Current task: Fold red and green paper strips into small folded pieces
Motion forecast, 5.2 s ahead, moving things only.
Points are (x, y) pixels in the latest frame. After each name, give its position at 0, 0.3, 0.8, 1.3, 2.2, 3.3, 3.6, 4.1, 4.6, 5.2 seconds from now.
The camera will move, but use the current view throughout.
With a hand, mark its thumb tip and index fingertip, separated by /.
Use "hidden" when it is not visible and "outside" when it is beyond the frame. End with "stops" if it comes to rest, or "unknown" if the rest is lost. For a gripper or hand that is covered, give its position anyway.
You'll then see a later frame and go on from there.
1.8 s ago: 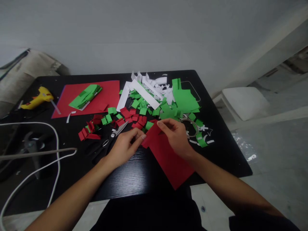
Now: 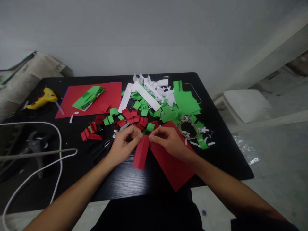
bunch of red paper strips: (141, 151) (143, 149) (146, 145) (147, 145) (147, 149) (148, 147) (148, 147) (150, 152) (149, 157) (144, 159)
left hand: (144, 134)/(141, 138) (143, 132)/(141, 136) (143, 136)/(145, 128) (144, 136)/(146, 130) (143, 137)/(147, 131) (146, 137)/(148, 134) (146, 137)/(148, 133) (145, 145)/(155, 144) (140, 148)/(145, 153) (137, 145)/(141, 150)
right hand: (148, 137)/(150, 139) (148, 135)/(150, 137) (150, 133)/(150, 129) (148, 140)/(147, 131) (147, 138)/(148, 131) (152, 134)/(149, 131) (153, 133)/(149, 131) (151, 137)/(147, 133) (148, 143)/(145, 138) (145, 148)/(145, 145)

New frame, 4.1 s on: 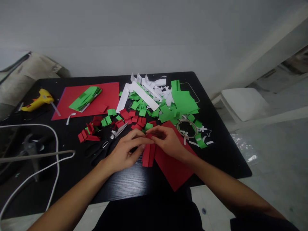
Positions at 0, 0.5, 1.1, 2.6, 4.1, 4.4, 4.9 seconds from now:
bunch of red paper strips: (149, 152) (148, 157) (143, 159) (140, 149) (139, 147) (139, 146) (138, 144)
left hand: (144, 145)/(154, 144) (139, 149)/(143, 154) (136, 145)/(140, 151) (139, 139)/(144, 136) (143, 146)/(144, 143) (141, 145)/(143, 141) (139, 145)/(142, 139)
right hand: (150, 137)/(145, 134) (146, 143)/(143, 139) (143, 148)/(144, 146) (146, 136)/(146, 136) (145, 143)/(144, 142) (145, 142)/(144, 141) (144, 141)/(142, 139)

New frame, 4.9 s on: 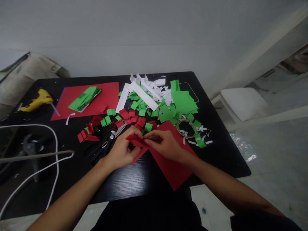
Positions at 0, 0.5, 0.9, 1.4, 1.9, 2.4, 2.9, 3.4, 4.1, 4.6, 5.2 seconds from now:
right hand: (144, 141)/(142, 139) (145, 141)/(141, 140) (143, 145)/(141, 142) (145, 143)/(141, 142) (145, 142)/(142, 140) (144, 144)/(141, 140) (146, 142)/(141, 140) (145, 142)/(141, 140) (145, 142)/(141, 140) (145, 141)/(142, 139) (147, 140)/(144, 133)

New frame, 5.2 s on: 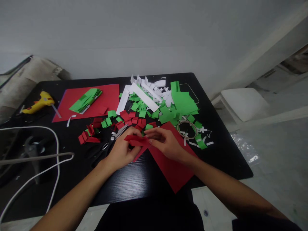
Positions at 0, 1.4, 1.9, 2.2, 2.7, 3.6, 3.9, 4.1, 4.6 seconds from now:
bunch of red paper strips: (138, 144) (137, 154) (136, 153) (137, 150) (137, 150) (139, 164) (141, 155) (142, 150) (138, 150)
left hand: (138, 142)/(141, 138) (144, 144)/(144, 143) (143, 143)/(141, 143) (144, 144)/(142, 142) (143, 146)/(146, 140) (144, 153)/(140, 154) (144, 144)/(139, 147) (143, 141)/(141, 144) (144, 140)/(143, 143)
right hand: (147, 142)/(144, 134) (144, 142)/(144, 140) (143, 145)/(146, 143) (143, 144)/(145, 142) (143, 143)/(144, 139) (143, 147)/(142, 149) (148, 148)/(143, 139) (150, 147)/(142, 136) (147, 140)/(144, 138)

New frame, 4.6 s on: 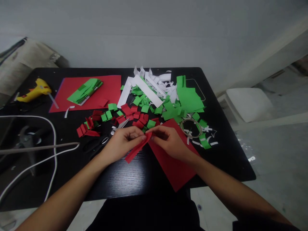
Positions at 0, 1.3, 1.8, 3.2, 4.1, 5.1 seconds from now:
bunch of red paper strips: (140, 146) (138, 150) (138, 150) (136, 151) (148, 168) (142, 140)
left hand: (146, 137)/(145, 140) (146, 137)/(144, 141) (147, 137)/(144, 141) (148, 141)/(145, 145) (149, 154)/(147, 157) (142, 138)/(144, 136)
right hand: (149, 137)/(146, 134) (152, 137)/(146, 136) (151, 137)/(146, 135) (153, 139)/(147, 140) (150, 156)/(150, 158) (148, 136)/(146, 133)

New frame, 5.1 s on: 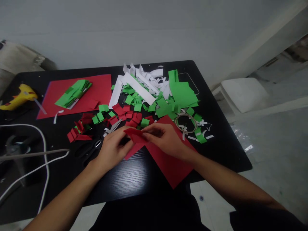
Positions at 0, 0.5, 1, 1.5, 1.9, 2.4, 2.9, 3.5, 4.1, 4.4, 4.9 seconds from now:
bunch of red paper strips: (135, 140) (136, 141) (131, 148) (133, 146) (140, 151) (141, 151) (143, 153) (143, 152) (135, 156) (143, 159) (145, 155)
left hand: (135, 138)/(138, 135) (134, 140)/(140, 132) (137, 144)/(137, 141) (134, 144)/(138, 141) (134, 138)/(136, 135) (140, 135)/(138, 139) (142, 137)/(137, 139) (143, 138)/(138, 140) (135, 135)/(138, 133) (134, 141)/(143, 145) (135, 147)/(147, 148)
right hand: (142, 135)/(139, 133) (144, 133)/(139, 132) (143, 139)/(138, 136) (142, 140)/(136, 137) (143, 136)/(140, 138) (145, 138)/(140, 137) (146, 140)/(139, 137) (145, 141)/(138, 139) (143, 139)/(140, 134) (143, 142)/(138, 137) (145, 139)/(141, 135)

